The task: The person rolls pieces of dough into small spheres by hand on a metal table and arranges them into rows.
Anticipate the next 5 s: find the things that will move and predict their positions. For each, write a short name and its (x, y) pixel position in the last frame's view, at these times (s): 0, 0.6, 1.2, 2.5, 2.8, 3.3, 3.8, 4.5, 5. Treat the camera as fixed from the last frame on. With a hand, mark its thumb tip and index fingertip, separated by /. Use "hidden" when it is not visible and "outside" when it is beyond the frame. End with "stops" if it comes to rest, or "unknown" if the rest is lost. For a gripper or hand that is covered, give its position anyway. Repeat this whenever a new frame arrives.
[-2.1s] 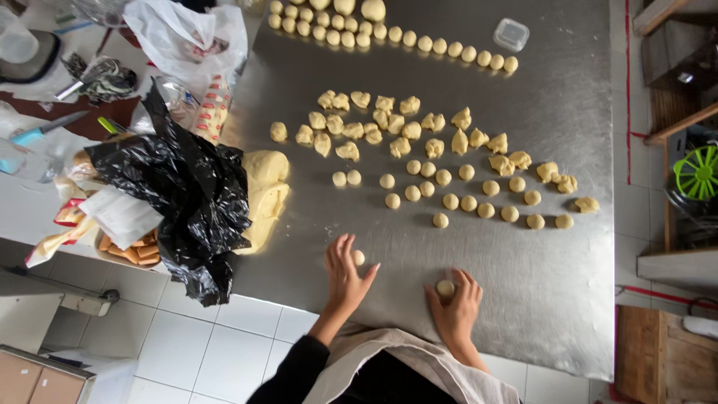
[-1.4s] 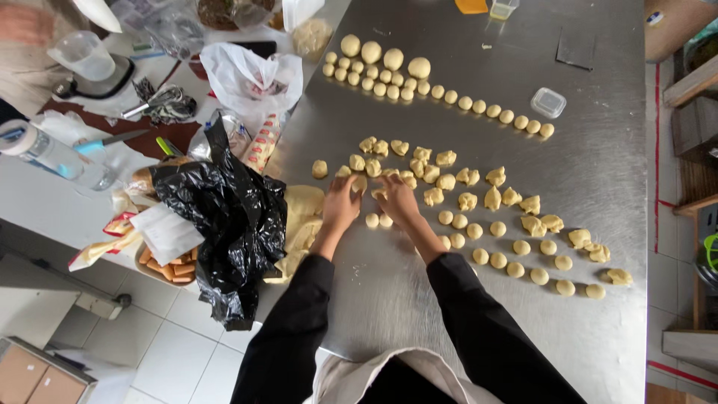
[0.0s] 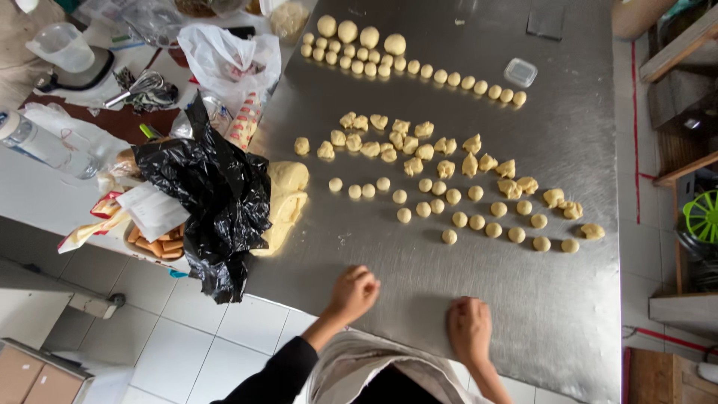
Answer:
small dough piece: hidden hidden hidden hidden hidden hidden hidden (388, 118) (391, 89)
small dough piece: hidden hidden hidden hidden hidden hidden hidden (459, 176) (408, 93)
left hand: (379, 276)/(369, 285) (384, 256)/(374, 261) (410, 253)/(399, 264) (370, 265)/(361, 276) (364, 273)/(355, 283) (368, 253)/(361, 262) (376, 246)/(369, 254) (391, 129)/(387, 112) (390, 98)/(391, 87)
right hand: (454, 297)/(457, 296) (456, 279)/(462, 275) (440, 279)/(445, 276) (447, 294)/(452, 288) (470, 307)/(471, 302) (470, 285)/(473, 283) (452, 274)/(452, 269) (443, 184)/(457, 167) (402, 99)/(411, 94)

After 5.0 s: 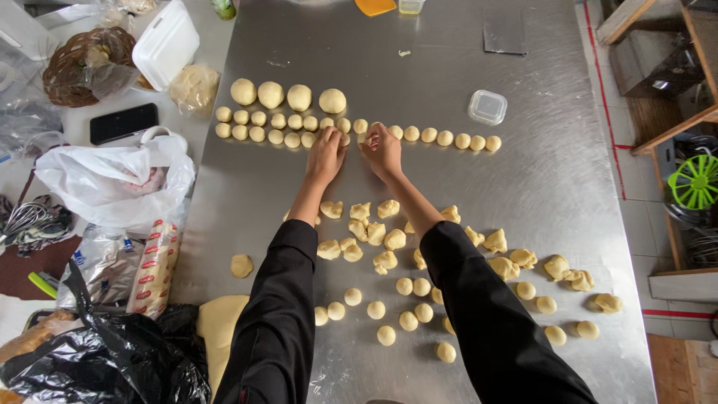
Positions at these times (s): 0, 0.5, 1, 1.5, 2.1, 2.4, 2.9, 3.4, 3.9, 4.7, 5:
small dough ball: (353, 296) (353, 296) (351, 305) (412, 143) (407, 153) stops
small dough ball: (335, 311) (335, 311) hidden hidden (391, 152) stops
small dough ball: (404, 286) (403, 290) (403, 293) (430, 156) (429, 157) (424, 156) stops
small dough ball: (421, 286) (429, 242) (436, 201) (443, 162) (441, 160) stops
small dough ball: (467, 282) (467, 282) (467, 282) (467, 282) (467, 282) (467, 282) (467, 282) (467, 282) (467, 282) (461, 161) (456, 159)
left hand: (344, 147)/(342, 136) (352, 282)/(339, 267) (356, 309)/(350, 294) (412, 155)/(412, 140) (386, 168)/(391, 134) (372, 152)/(377, 145) (383, 153)/(391, 142) (393, 161)/(401, 142) (420, 197)/(418, 181) (391, 338)/(390, 320) (374, 337)/(374, 321)
right hand: (359, 146)/(368, 138) (382, 275)/(377, 251) (408, 295)/(396, 283) (427, 165)/(434, 146) (426, 165)/(434, 149) (422, 164)/(430, 150) (424, 158)/(431, 146) (438, 161)/(441, 149) (447, 262)/(453, 240) (459, 171)/(461, 156) (458, 174)/(468, 145)

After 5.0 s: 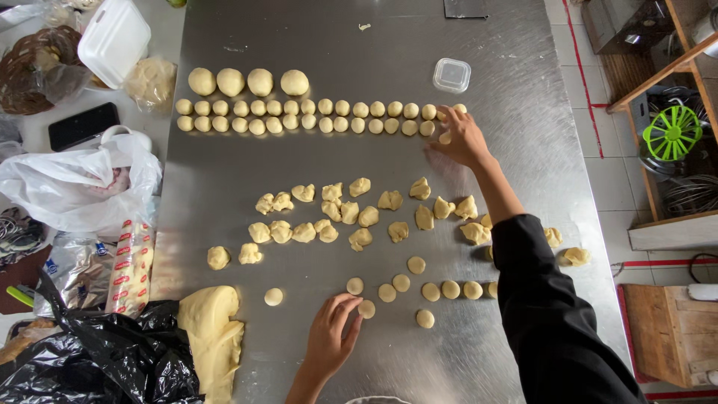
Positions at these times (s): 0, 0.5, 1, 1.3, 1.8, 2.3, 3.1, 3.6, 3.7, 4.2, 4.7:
small dough ball: (387, 293) (387, 293) (387, 293) (387, 293) (387, 293) (385, 306) (230, 142) stops
small dough ball: (402, 283) (402, 283) (402, 283) (402, 283) (402, 283) (398, 294) (269, 172) (240, 142) (238, 141) (255, 141) (250, 142)
small dough ball: (416, 265) (416, 265) (416, 265) (416, 265) (416, 265) hidden hidden hidden (240, 141) (268, 148) (277, 140)
small dough ball: (501, 256) (501, 253) (501, 249) (472, 133) (462, 128) stops
left hand: (362, 316)/(360, 300) (363, 320)/(361, 304) (359, 329)/(357, 315) (345, 333)/(343, 320) (369, 319)/(357, 288) (389, 315)/(390, 288) (239, 149)/(235, 135) (223, 155)/(210, 129) (213, 144)/(209, 129) (255, 151)/(254, 133) (249, 139)/(254, 134)
right hand: (434, 146)/(442, 115) (451, 155)/(457, 133) (488, 249)/(487, 232) (465, 140)/(478, 130) (422, 261)/(406, 241) (410, 293)/(399, 282) (275, 183)/(270, 164) (245, 160)/(241, 127) (253, 159)/(251, 125) (282, 159)/(282, 139) (288, 145)/(291, 134)

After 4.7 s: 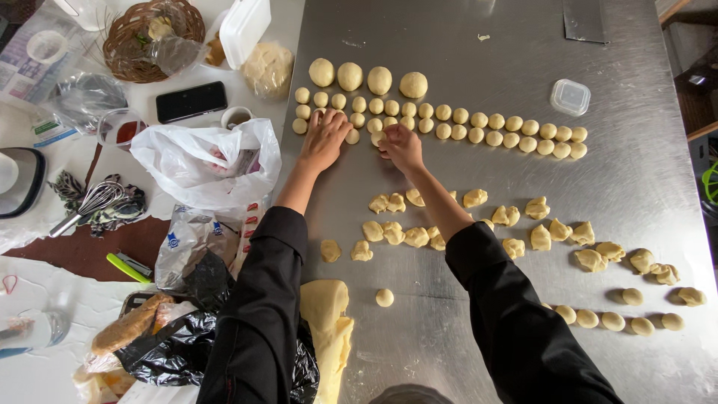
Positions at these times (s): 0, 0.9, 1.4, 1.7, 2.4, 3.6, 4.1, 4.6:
small dough ball: (385, 297) (396, 297) hidden hidden hidden hidden (502, 154) (502, 154)
small dough ball: (632, 296) (632, 296) (632, 296) (632, 296) (632, 296) (632, 296) (619, 279) hidden
small dough ball: (552, 314) (552, 314) (498, 250) (471, 219) (407, 143) hidden (407, 145) (407, 145)
small dough ball: (572, 314) (572, 314) (572, 314) (577, 301) hidden hidden (484, 151) (484, 151)
small dough ball: (613, 321) (613, 321) (613, 321) (613, 321) (613, 321) (613, 321) (599, 309) (531, 181)
small dough ball: (641, 325) (641, 325) (641, 325) (641, 325) (641, 325) (641, 325) (653, 312) (666, 298)
small dough ball: (548, 342) (548, 342) (548, 342) (550, 327) (475, 201) (435, 145) stops
left hand: (341, 133)/(348, 129) (400, 223)/(394, 212) (535, 305)/(560, 284) (550, 300)/(548, 282) (400, 151)/(401, 135) (422, 154)/(425, 140) (565, 302)/(572, 282) (506, 183)/(512, 178)
right hand: (379, 144)/(382, 133) (388, 301)/(385, 284) (546, 341)/(554, 328) (523, 328)/(541, 315) (458, 209)/(470, 192) (469, 179)/(481, 168) (597, 269)/(628, 271) (634, 290)/(653, 284)

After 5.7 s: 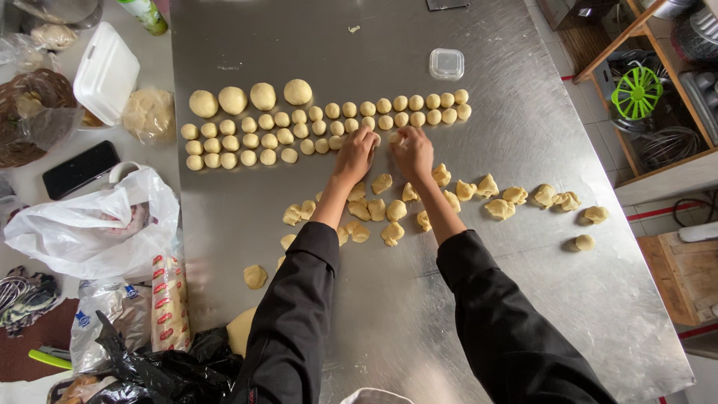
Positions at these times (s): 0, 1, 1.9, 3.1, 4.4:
small dough ball: (396, 138) (417, 138) stops
small dough ball: (585, 242) (585, 242) (439, 130) (469, 179) (469, 179)
left hand: (371, 144)/(376, 137) (396, 162)/(395, 145) (325, 239)/(313, 226) (403, 296)/(388, 298) (418, 286)/(412, 296)
right hand: (391, 145)/(399, 131) (424, 161)/(430, 139) (436, 129)/(442, 120) (451, 278)/(461, 274) (442, 284)/(444, 281)

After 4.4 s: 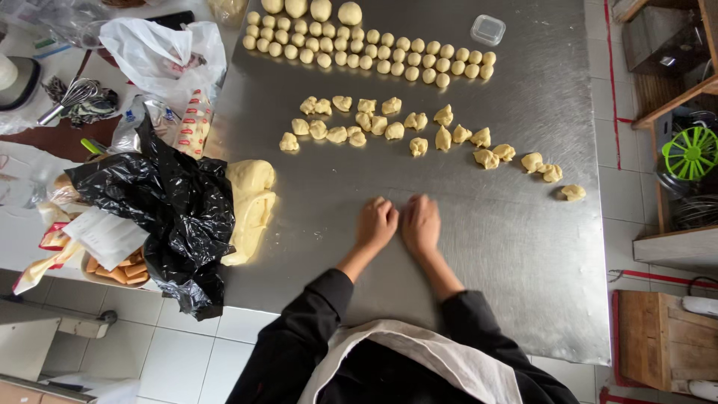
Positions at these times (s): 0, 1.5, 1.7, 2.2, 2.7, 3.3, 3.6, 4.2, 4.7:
small dough piece: hidden hidden hidden hidden hidden hidden hidden (375, 198) (368, 175)
small dough piece: hidden hidden hidden hidden hidden hidden hidden (411, 201) (397, 169)
left hand: (391, 209)/(383, 216) (369, 208)/(362, 214) (392, 212)/(386, 216) (386, 216)/(380, 222) (380, 219)/(375, 223) (367, 196)/(362, 202) (364, 217)/(359, 205) (381, 202)/(367, 173) (303, 143)/(295, 131)
right hand: (411, 211)/(413, 209) (443, 216)/(444, 210) (409, 221)/(410, 214) (411, 235)/(412, 226) (424, 227)/(424, 222) (434, 211)/(436, 205) (436, 232)/(438, 225) (406, 204)/(412, 184) (415, 154)/(414, 142)

